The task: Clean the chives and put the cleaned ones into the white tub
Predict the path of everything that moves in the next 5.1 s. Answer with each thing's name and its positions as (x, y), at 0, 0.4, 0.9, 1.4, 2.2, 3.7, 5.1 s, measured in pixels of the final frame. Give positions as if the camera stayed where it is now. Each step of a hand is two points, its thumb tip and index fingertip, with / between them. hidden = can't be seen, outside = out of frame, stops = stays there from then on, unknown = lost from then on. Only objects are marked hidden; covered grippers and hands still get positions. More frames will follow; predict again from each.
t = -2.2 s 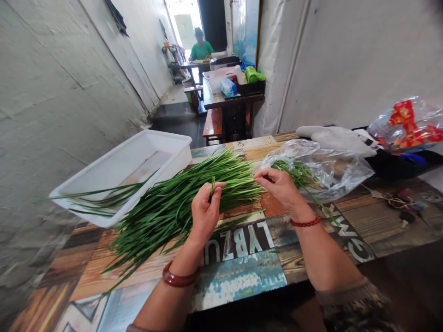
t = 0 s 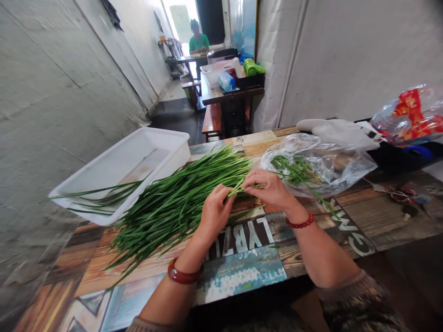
bunch of green chives: (230, 194) (220, 188) (219, 188) (228, 193) (217, 186) (232, 195) (204, 182)
left hand: (235, 193)/(237, 198) (224, 188)/(226, 192) (224, 188)/(227, 189) (230, 193)/(235, 191) (222, 186)/(224, 191) (236, 194)/(238, 198) (246, 182)/(246, 186)
right hand: (244, 188)/(241, 190) (261, 165)/(258, 167) (252, 175)/(251, 177) (245, 185)/(243, 186) (254, 181)/(253, 180) (250, 181)/(249, 185) (249, 182)/(247, 185)

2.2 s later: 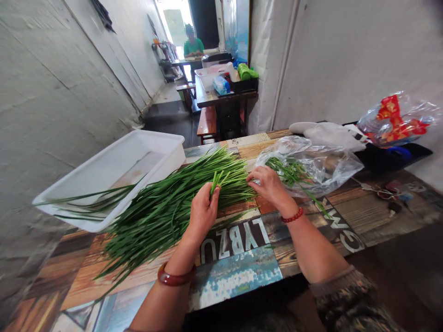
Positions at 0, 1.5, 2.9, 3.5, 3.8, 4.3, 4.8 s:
bunch of green chives: (213, 188) (228, 197) (200, 185) (223, 192) (219, 195) (221, 193) (212, 187)
left hand: (218, 189)/(220, 193) (232, 196)/(234, 200) (241, 184)/(242, 188) (234, 195)/(231, 197) (231, 194)/(229, 199) (228, 194)/(228, 201) (221, 190)/(220, 197)
right hand: (250, 183)/(249, 183) (245, 183)/(245, 187) (244, 184)/(242, 187) (239, 186)/(239, 190) (237, 189)/(236, 192) (248, 173)/(246, 177) (249, 182)/(245, 180)

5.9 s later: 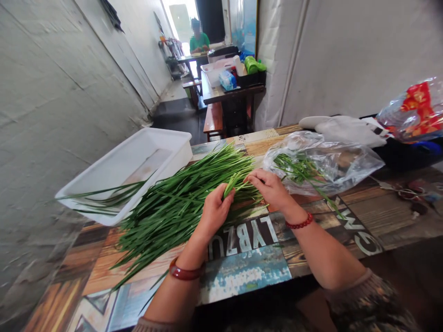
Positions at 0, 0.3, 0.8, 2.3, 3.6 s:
right hand: (247, 178)/(245, 187) (262, 165)/(256, 175) (256, 172)/(253, 178) (258, 171)/(256, 180) (255, 181)/(252, 185)

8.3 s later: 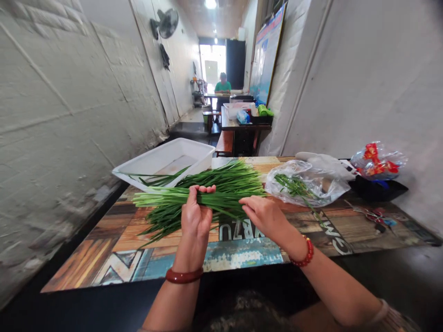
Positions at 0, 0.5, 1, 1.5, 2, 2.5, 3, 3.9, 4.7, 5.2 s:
right hand: (244, 206)/(238, 205) (252, 201)/(248, 205) (301, 177)/(298, 169) (283, 192)/(274, 192) (274, 209)/(261, 203) (280, 202)/(269, 199) (288, 187)/(283, 182) (268, 203)/(259, 199) (270, 219)/(262, 213) (275, 209)/(271, 212)

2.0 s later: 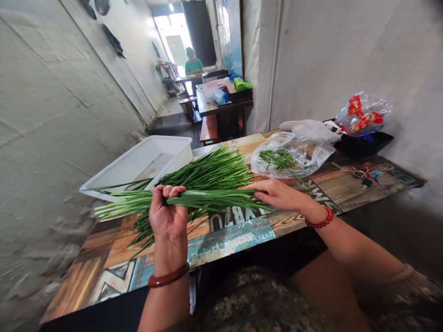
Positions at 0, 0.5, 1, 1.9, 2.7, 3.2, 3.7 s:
left hand: (153, 186)/(159, 191) (155, 184)/(161, 191) (159, 186)/(165, 191) (159, 187)/(166, 192) (156, 190)/(159, 193) (162, 187)/(166, 190) (170, 182)/(175, 190)
right hand: (255, 194)/(241, 190) (262, 184)/(251, 184) (268, 167)/(263, 162) (246, 190)/(238, 186) (254, 204)/(246, 199) (258, 192)/(255, 196) (270, 172)/(264, 163)

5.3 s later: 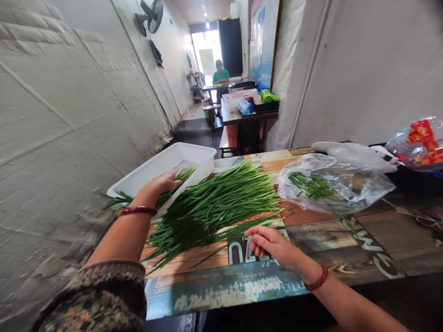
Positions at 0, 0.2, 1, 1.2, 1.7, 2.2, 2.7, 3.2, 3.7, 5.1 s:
single chive stalk: hidden hidden hidden hidden (250, 195) (250, 206) (253, 207) (252, 208) (255, 207) (242, 197)
right hand: (251, 235)/(245, 237) (251, 237)/(246, 238) (273, 190)/(270, 192) (271, 198)/(268, 196) (274, 195)/(271, 196) (279, 189)/(276, 190) (270, 200)/(269, 203) (279, 188)/(275, 193) (270, 201)/(270, 204) (287, 185)/(289, 189)

